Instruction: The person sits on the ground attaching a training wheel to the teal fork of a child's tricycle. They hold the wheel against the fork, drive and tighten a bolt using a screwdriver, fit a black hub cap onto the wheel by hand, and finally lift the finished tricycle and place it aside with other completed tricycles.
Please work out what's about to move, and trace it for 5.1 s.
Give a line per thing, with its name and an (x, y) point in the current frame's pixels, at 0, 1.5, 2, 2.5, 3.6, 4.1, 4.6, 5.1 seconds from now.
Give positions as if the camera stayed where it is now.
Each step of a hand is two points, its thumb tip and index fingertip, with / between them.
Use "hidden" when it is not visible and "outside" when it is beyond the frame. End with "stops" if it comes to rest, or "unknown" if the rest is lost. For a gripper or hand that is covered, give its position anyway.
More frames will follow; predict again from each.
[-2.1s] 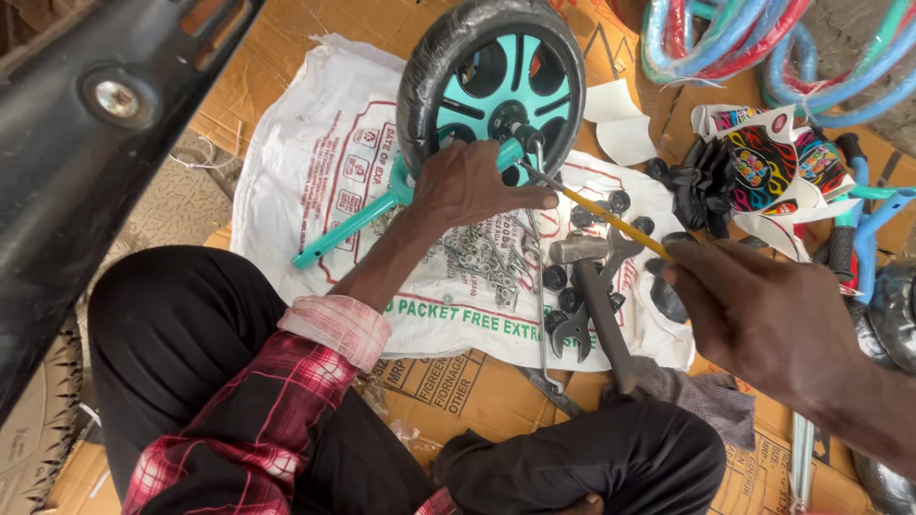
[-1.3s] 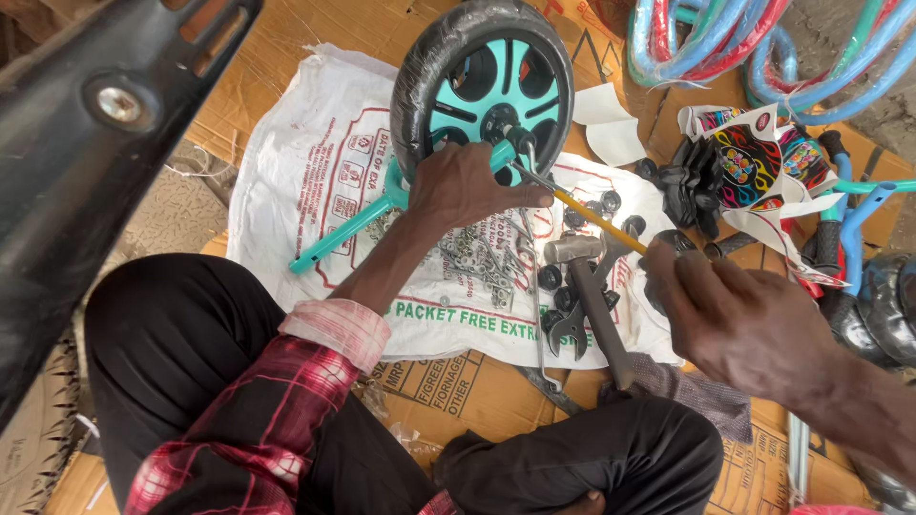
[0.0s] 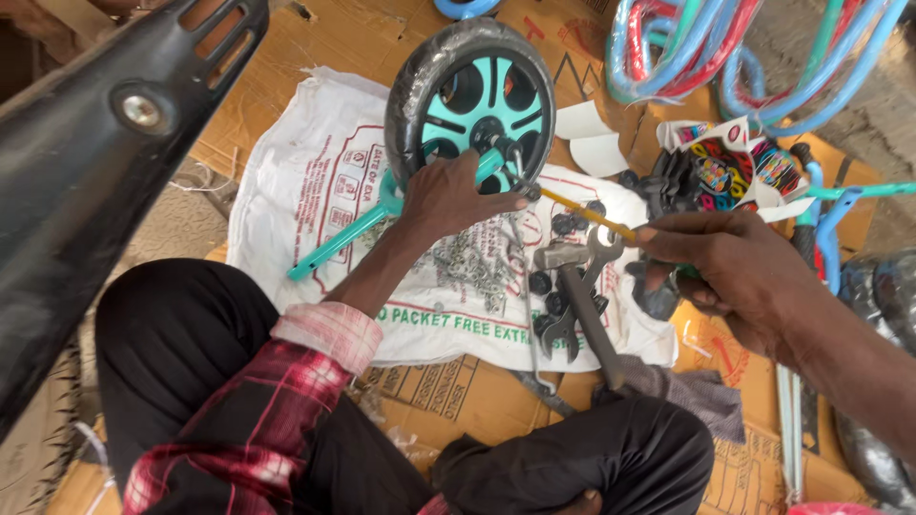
left hand: (519, 210)/(466, 190) (524, 203)/(472, 193) (535, 213)/(473, 195) (537, 207)/(472, 197) stops
right hand: (654, 241)/(637, 244) (667, 285)/(651, 239) (650, 264)/(644, 262) (666, 284)/(661, 255) (664, 293)/(663, 268) (662, 284)/(659, 251) (650, 288)/(645, 271) (656, 292)/(655, 260)

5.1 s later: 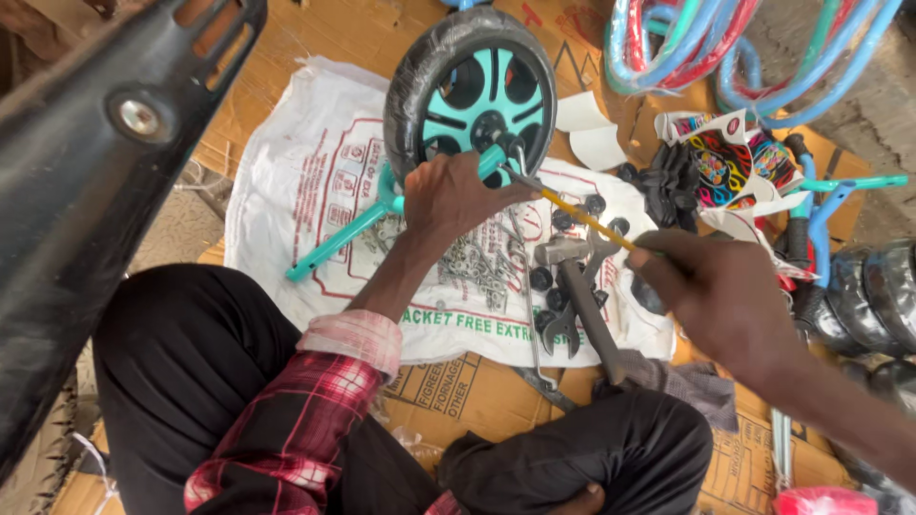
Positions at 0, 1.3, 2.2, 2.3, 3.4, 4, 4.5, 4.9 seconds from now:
yellow screwdriver with green handle: (624, 243) (622, 226) (628, 228) (631, 228) (630, 218) (627, 219) (632, 230) (629, 229)
right hand: (654, 287)/(653, 255) (670, 283)/(661, 246) (669, 278)/(665, 241) (657, 280)/(651, 254) (678, 271)/(665, 231) (671, 273)/(659, 233) (658, 268)/(650, 229) (656, 274)/(651, 233)

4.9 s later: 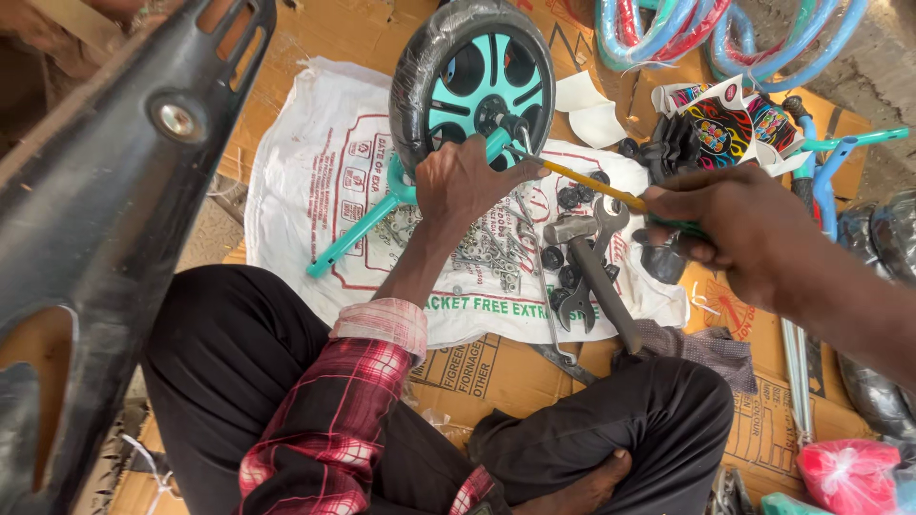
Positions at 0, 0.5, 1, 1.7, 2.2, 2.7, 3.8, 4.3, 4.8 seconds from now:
black wheel with teal fork: (475, 120) (475, 120) (475, 120) (473, 117) (469, 118) (465, 117) (409, 112) (413, 103) (413, 103)
yellow screwdriver with green handle: (633, 200) (624, 196) (615, 193) (604, 212) (597, 274) (611, 230) (617, 235) (613, 226) (621, 233)
left hand: (541, 173)/(478, 175) (544, 174)/(477, 175) (542, 172)/(477, 172) (533, 168)/(473, 173) (525, 166)/(470, 169) (520, 171)/(462, 176) (472, 134)/(442, 140) (474, 140)/(445, 125) (473, 143)/(448, 129)
right hand: (662, 242)/(654, 203) (665, 243)/(646, 204) (662, 240)/(637, 195) (624, 248)/(628, 225) (595, 295)/(603, 274) (603, 280)/(619, 241) (585, 270)/(592, 253) (577, 283)/(586, 233) (575, 285)/(594, 250)

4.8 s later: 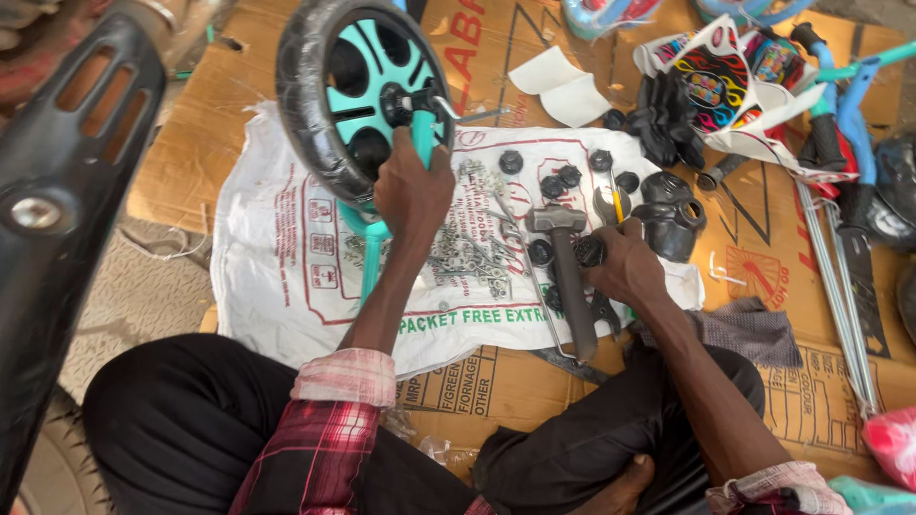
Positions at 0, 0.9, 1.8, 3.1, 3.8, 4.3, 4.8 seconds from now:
yellow screwdriver with green handle: (618, 210) hidden (612, 246) stops
black plastic pedal: hidden (576, 201) (559, 104) (552, 116) (496, 108) stops
left hand: (440, 146)/(413, 136) (437, 148)/(414, 145) (484, 134)/(468, 117) (492, 138)/(472, 111) (493, 133)/(436, 69) (435, 108)/(433, 94) (455, 149)/(436, 60)
right hand: (582, 273)/(596, 233) (566, 211)/(579, 182) (537, 106)/(575, 73) (535, 119)/(537, 70) (557, 135)/(555, 140) (453, 283)/(448, 268) (405, 290)/(398, 257)

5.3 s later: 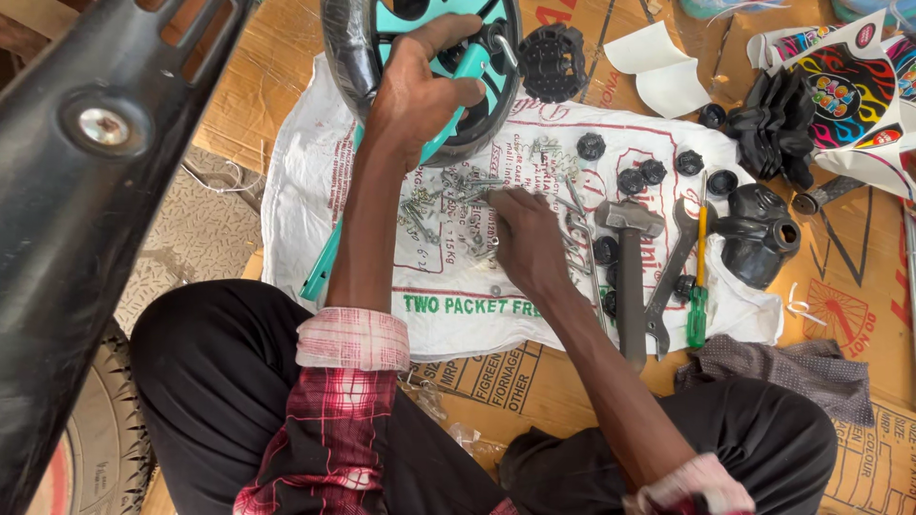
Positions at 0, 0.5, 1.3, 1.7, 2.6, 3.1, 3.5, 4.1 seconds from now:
hammer with dark handle: (630, 275) (630, 275) (630, 275) (630, 275) (630, 275) (630, 275) (669, 296) (678, 300)
bent metal rod: (593, 265) (593, 265) (593, 265) (593, 265) (593, 265) (593, 265) (602, 233) (622, 220)
left hand: (483, 91)/(476, 16) (484, 90)/(475, 16) (479, 91)/(470, 25) (481, 95)/(471, 25) (485, 93)/(473, 36) (487, 93)/(473, 27) (489, 95)/(478, 22) (495, 98)/(485, 19)
right hand: (502, 222)/(482, 197) (496, 230)/(480, 219) (492, 288)/(530, 235) (441, 344)/(450, 285) (578, 297)/(555, 263) (564, 279)/(539, 247) (585, 241)/(594, 217) (617, 229)/(625, 214)

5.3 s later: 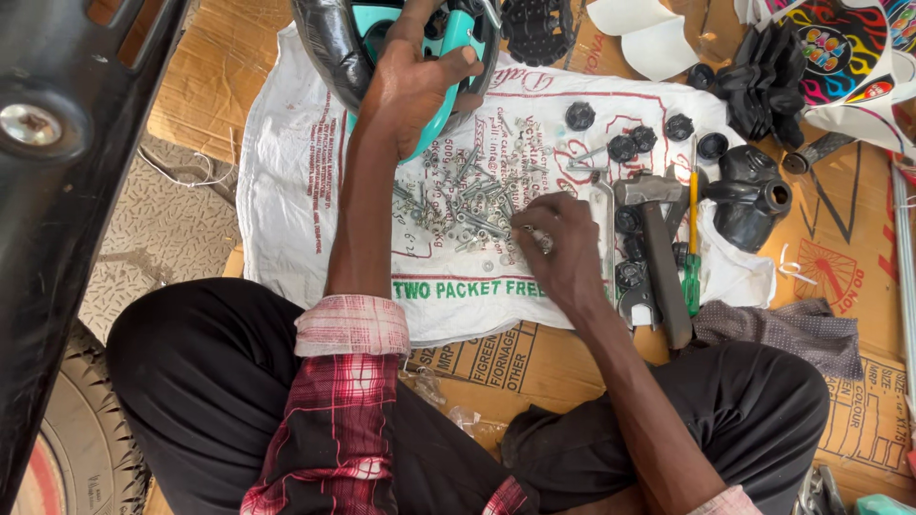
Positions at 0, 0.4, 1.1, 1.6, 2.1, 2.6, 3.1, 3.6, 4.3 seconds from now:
black wheel with teal fork: (401, 49) (396, 19) (434, 101) (428, 98) stops
black plastic pedal: (537, 29) (537, 18) (595, 43) (582, 46) stops
small silver nut: (541, 239) hidden hidden (609, 46) (612, 45) (613, 39) hidden hidden (609, 46)
left hand: (473, 58)/outside (466, 63)/outside (593, 75)/outside (599, 33)/(574, 21) (597, 39)/(576, 27) (603, 41)/(576, 32) (604, 49)/(577, 35) stops
right hand: (516, 232)/(514, 221) (484, 247)/(484, 237) (628, 110)/(636, 93) (612, 63)/(619, 59) (612, 64)/(621, 62) (605, 53)/(619, 55) (608, 60)/(616, 53) (608, 67)/(620, 50) (600, 62)/(620, 75)

